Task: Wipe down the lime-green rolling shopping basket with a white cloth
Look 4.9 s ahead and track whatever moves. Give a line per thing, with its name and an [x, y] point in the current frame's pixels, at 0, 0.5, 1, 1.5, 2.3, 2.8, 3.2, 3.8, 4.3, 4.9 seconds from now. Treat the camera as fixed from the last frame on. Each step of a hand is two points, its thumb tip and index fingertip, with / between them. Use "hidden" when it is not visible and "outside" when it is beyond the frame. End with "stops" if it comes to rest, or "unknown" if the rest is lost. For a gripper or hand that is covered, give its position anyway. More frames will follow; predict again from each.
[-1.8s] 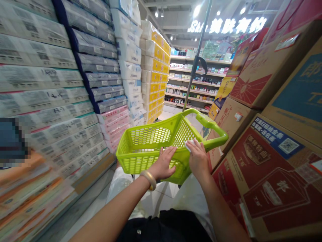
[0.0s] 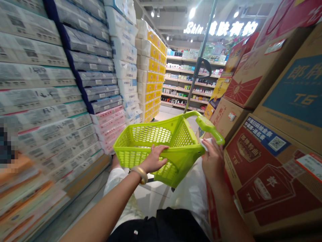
lime-green rolling shopping basket: [165, 145] [167, 144] [161, 143] [157, 139] [156, 140] [156, 140] [156, 140] [156, 141] [157, 141] [159, 141]
white cloth: [205, 144] [202, 141] [197, 144] [183, 143] [176, 157] [182, 153] [170, 158] [181, 156] [177, 162] [185, 154]
left hand: [165, 160]/[170, 149] [165, 157]/[170, 146] [155, 150]/[158, 144] [174, 156]/[178, 141] [163, 160]/[166, 151] [161, 161]/[163, 152] [163, 161]/[164, 153] [158, 163]/[160, 155] [157, 160]/[159, 156] [152, 157]/[154, 156]
right hand: [206, 150]/[198, 142] [206, 147]/[198, 140] [201, 149]/[192, 143] [190, 148]/[180, 143] [183, 162]/[174, 156] [183, 159]/[175, 153] [176, 161]/[164, 157] [186, 164]/[177, 157] [185, 169]/[176, 164] [186, 165]/[178, 158]

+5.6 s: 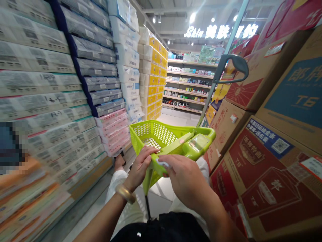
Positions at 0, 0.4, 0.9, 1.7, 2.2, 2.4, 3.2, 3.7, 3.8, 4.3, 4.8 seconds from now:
white cloth: [163, 163] [154, 160] [178, 165] [177, 170] [190, 157] [189, 154] [188, 145] [180, 140] [172, 143] [165, 141] [176, 141]
left hand: [151, 155]/[159, 153] [151, 155]/[159, 152] [149, 156]/[155, 157] [144, 153]/[151, 156] [158, 150]/[162, 142] [179, 164]/[178, 150] [181, 165]/[170, 161] [169, 166]/[160, 164] [168, 166]/[159, 164] [166, 166]/[157, 165] [164, 167]/[156, 164]
right hand: [166, 167]/[156, 165] [158, 164]/[151, 165] [182, 173]/[171, 165] [182, 180]/[174, 172] [191, 169]/[184, 159] [193, 163]/[186, 153] [189, 152]/[180, 145] [179, 142]/[171, 140] [173, 143]/[166, 142] [168, 139]/[162, 142] [181, 142]/[173, 140]

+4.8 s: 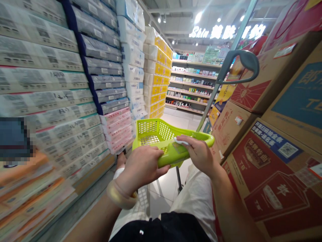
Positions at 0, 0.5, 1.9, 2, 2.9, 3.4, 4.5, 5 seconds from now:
white cloth: [181, 141] [185, 156] [179, 145] [172, 149] [186, 141] [194, 140] [198, 147] [186, 146]
left hand: [168, 166]/[159, 163] [166, 164]/[158, 161] [167, 165]/[158, 162] [167, 165]/[158, 162] [172, 169]/[162, 167] [168, 167]/[159, 164] [182, 155]/[181, 134] [187, 156]/[182, 139]
right hand: [186, 143]/[177, 140] [189, 165]/[183, 155] [185, 153]/[176, 145] [180, 155]/[170, 148] [186, 142]/[178, 140] [191, 140]/[184, 137] [197, 154]/[190, 146] [191, 150]/[184, 144]

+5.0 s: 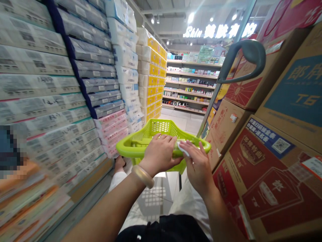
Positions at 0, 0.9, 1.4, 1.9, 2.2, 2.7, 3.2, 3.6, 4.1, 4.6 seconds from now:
white cloth: [182, 147] [185, 149] [191, 150] [174, 152] [182, 149] [173, 154] [170, 153] [176, 146] [185, 145] [184, 153]
left hand: [183, 157]/[177, 140] [176, 159]/[173, 142] [176, 159]/[173, 143] [164, 158]/[161, 135] [163, 159]/[162, 139] [166, 160]/[164, 139] [167, 160]/[164, 140] [168, 163]/[164, 141] [170, 163]/[163, 142] [167, 160]/[161, 141]
right hand: [186, 151]/[179, 145] [189, 157]/[178, 148] [190, 158]/[182, 147] [181, 160]/[171, 150] [183, 159]/[175, 148] [180, 161]/[170, 150] [178, 159]/[167, 150] [179, 151]/[169, 144] [185, 149]/[176, 144] [192, 159]/[183, 150]

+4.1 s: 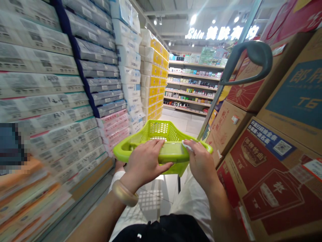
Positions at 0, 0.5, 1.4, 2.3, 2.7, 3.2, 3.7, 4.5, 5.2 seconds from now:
white cloth: [187, 145] [185, 152] [192, 152] [202, 148] [200, 149] [190, 150] [183, 151] [185, 153] [188, 154]
left hand: [171, 162]/[165, 142] [168, 159]/[163, 140] [166, 158]/[162, 140] [164, 158]/[160, 140] [161, 149]/[157, 140] [159, 144]/[157, 139] [156, 139]/[156, 136] [148, 135]/[150, 136] [145, 136]/[147, 124]
right hand: [186, 149]/[178, 144] [193, 158]/[184, 149] [195, 158]/[187, 150] [200, 154]/[193, 147] [199, 155]/[192, 147] [193, 156]/[184, 148] [191, 156]/[182, 148] [191, 158]/[183, 151] [191, 160]/[183, 152]

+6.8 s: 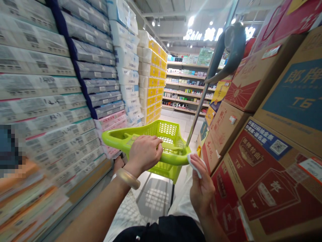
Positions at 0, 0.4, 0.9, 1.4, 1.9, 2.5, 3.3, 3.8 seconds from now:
white cloth: [194, 164] [198, 171] [196, 167] [190, 159] [184, 161] [193, 158] [192, 163] [177, 166]
right hand: [195, 167]/[191, 160] [194, 176]/[191, 167] [194, 173]/[191, 165] [194, 164]/[188, 157] [187, 164]/[180, 161] [193, 162]/[187, 156] [190, 169]/[186, 162] [180, 173]/[173, 168]

